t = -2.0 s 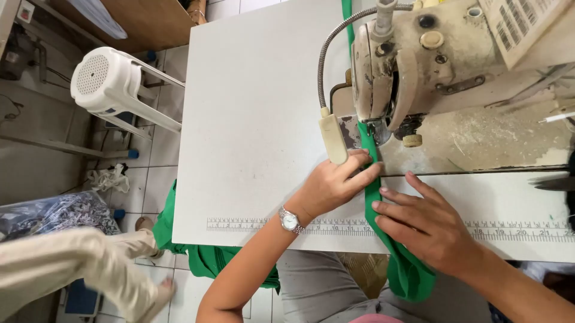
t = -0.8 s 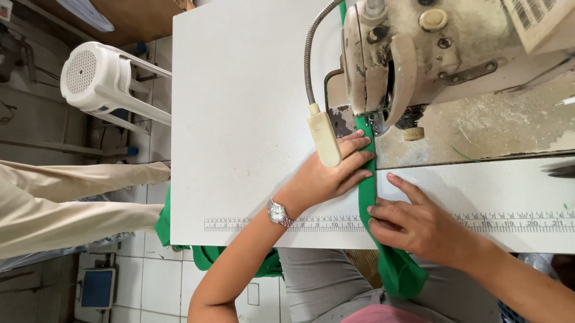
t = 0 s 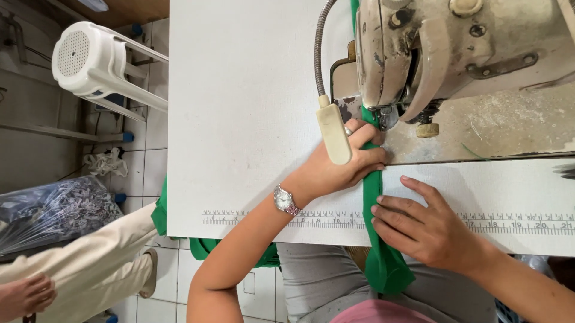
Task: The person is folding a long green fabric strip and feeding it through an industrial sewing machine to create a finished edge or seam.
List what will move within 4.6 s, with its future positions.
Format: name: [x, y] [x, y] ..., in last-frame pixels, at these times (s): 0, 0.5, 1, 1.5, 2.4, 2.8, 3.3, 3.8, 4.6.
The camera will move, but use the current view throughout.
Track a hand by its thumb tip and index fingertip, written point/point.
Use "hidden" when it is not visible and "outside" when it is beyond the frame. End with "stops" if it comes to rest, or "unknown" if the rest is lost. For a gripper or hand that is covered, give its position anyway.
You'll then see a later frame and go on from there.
long green fabric strip: [372, 184] [377, 174] [376, 160] [374, 159] [374, 168] [369, 139] [367, 135] [366, 121] [363, 114]
left hand: [383, 161]/[382, 157] [367, 172]/[373, 167] [372, 196]/[373, 190] [376, 199]/[374, 194] [377, 169]/[375, 150] [377, 172]/[375, 148] [372, 155]/[375, 139] [376, 155]/[375, 147] [373, 151]/[375, 142]
right hand: [378, 223]/[374, 224] [383, 225]/[381, 226] [385, 218]/[384, 229] [381, 222]/[381, 225] [385, 226]/[380, 227] [383, 224]/[379, 225] [384, 199]/[380, 204] [380, 195]/[377, 201] [376, 175]/[371, 172]

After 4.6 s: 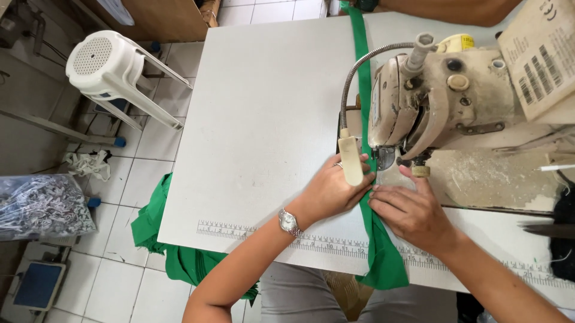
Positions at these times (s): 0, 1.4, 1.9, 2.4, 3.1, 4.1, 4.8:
long green fabric strip: [367, 153] [367, 194] [366, 192] [365, 195] [358, 207] [347, 204] [344, 201]
left hand: [371, 185]/[374, 178] [341, 276]/[335, 263] [339, 275]/[336, 271] [341, 280]/[338, 268] [333, 287]/[327, 272] [305, 284]/[304, 278] [301, 284]/[306, 264]
right hand: [374, 205]/[369, 203] [409, 305]/[392, 288] unknown

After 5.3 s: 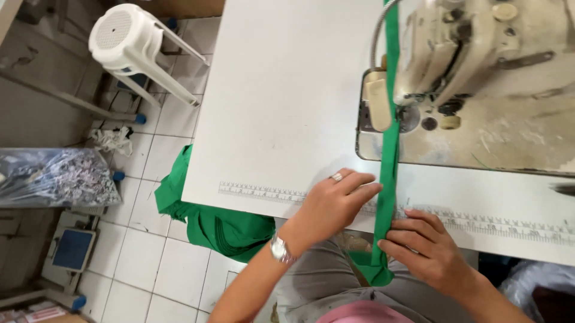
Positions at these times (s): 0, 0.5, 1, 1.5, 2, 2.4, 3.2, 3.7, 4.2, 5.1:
long green fabric strip: [390, 157] [393, 151] [392, 145] [395, 142] [393, 169] [394, 169] [392, 122] [391, 114] [392, 113] [394, 127]
left hand: [360, 189]/[377, 189] [386, 195]/[381, 199] [395, 199]/[393, 205] [404, 198]/[402, 199] [388, 138]/[392, 147] [405, 145]/[407, 150] [393, 147]/[398, 153] [390, 147]/[398, 140] [393, 142]/[403, 134] [391, 159]/[396, 158]
right hand: [388, 249]/[380, 243] [394, 244]/[387, 241] [391, 242]/[387, 241] [395, 243]/[391, 241] [392, 242]/[391, 242] [391, 242]/[391, 241] [387, 251]/[382, 244] [384, 236]/[377, 230] [387, 229]/[378, 225] [400, 219]/[391, 217]

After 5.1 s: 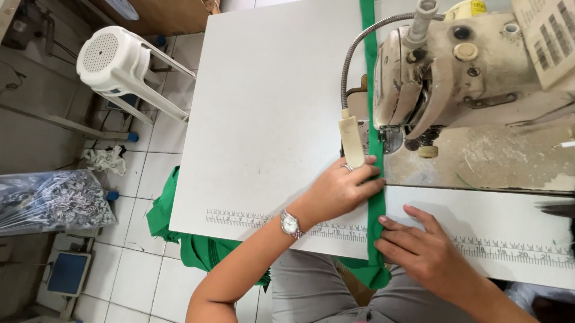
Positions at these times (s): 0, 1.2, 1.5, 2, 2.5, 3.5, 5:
long green fabric strip: [376, 151] [377, 151] [376, 149] [376, 149] [375, 140] stops
left hand: [376, 183]/[380, 182] [376, 184]/[379, 195] [382, 186]/[387, 191] [385, 198]/[386, 186] [376, 178]/[380, 177] [378, 166]/[387, 162] [375, 171]/[386, 161]
right hand: [387, 245]/[378, 244] [387, 247]/[381, 246] [387, 247]/[381, 245] [386, 247]/[376, 241] [379, 227]/[367, 222] [393, 223]/[384, 216] [383, 184]/[374, 183]

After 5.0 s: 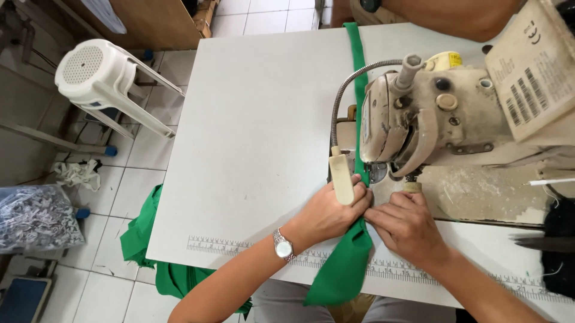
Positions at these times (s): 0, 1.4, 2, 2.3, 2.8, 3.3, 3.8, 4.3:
long green fabric strip: [361, 169] [359, 203] [351, 205] [351, 208] [349, 206] [352, 209] [351, 208] [356, 202]
left hand: [362, 201]/[372, 192] [336, 292]/[329, 285] [305, 289]/[305, 285] [308, 294]/[308, 289] [301, 287]/[300, 279] [305, 307]/[316, 288] [313, 296]/[313, 290] [320, 297]/[320, 292]
right hand: [369, 215]/[361, 214] [353, 293]/[350, 287] [339, 296]/[330, 291] [334, 288]/[324, 289] [323, 280]/[318, 282] [323, 280]/[324, 283] [326, 275]/[328, 270] [356, 235]/[347, 231]

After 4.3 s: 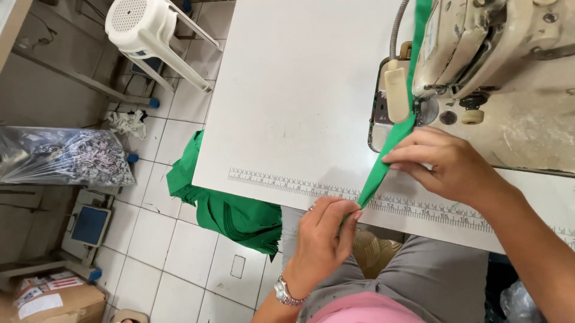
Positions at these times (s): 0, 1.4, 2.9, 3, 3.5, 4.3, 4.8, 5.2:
long green fabric strip: [402, 127] [409, 122] [411, 112] [411, 112] [410, 119] [408, 108] stops
left hand: [355, 212]/[356, 209] [369, 223]/[375, 228] [351, 210]/[357, 208] [352, 210]/[357, 209] [353, 212]/[361, 212] [359, 217]/[365, 216] [361, 217]/[368, 216] [366, 222]/[372, 221]
right hand: [397, 166]/[387, 161] [408, 154]/[407, 152] [396, 158]/[382, 161] [392, 159]/[381, 162] [378, 172]/[374, 175] [412, 125]/[403, 131] [413, 127]/[400, 136] [412, 121]/[410, 130]

